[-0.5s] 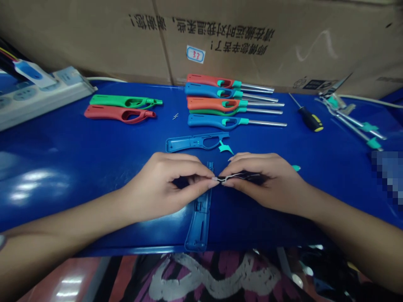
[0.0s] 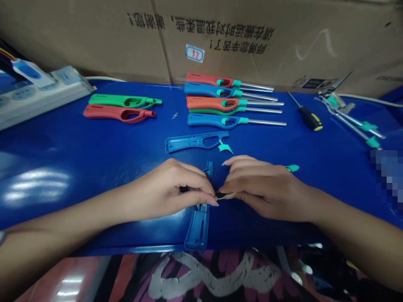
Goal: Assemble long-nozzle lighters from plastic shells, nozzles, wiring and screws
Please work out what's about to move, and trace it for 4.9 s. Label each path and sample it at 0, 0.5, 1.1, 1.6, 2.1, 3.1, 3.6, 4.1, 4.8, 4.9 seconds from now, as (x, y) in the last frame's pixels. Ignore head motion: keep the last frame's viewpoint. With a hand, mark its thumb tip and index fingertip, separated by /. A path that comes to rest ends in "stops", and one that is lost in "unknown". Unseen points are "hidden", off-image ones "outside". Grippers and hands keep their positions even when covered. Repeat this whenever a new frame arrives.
black igniter with white wires: (224, 195) (226, 186) (224, 179) (242, 149) (226, 169) (216, 176) stops
blue lighter shell half: (200, 211) (200, 211) (200, 211) (210, 183) stops
left hand: (214, 201)/(217, 207) (211, 195)/(217, 189) (214, 195)/(204, 188) (195, 200)/(196, 187) (218, 169)/(214, 182) (215, 171)/(215, 177) (212, 177)/(221, 170) (208, 180)/(219, 169) (214, 175)/(220, 168) (214, 178)/(221, 171)
right hand: (232, 193)/(223, 198) (229, 189)/(224, 191) (227, 181)/(222, 182) (240, 154)/(243, 155) (231, 171)/(225, 171) (223, 187)/(221, 185) (226, 186)/(221, 183) (228, 183)/(220, 184) (228, 183)/(222, 182) (228, 186)/(221, 184)

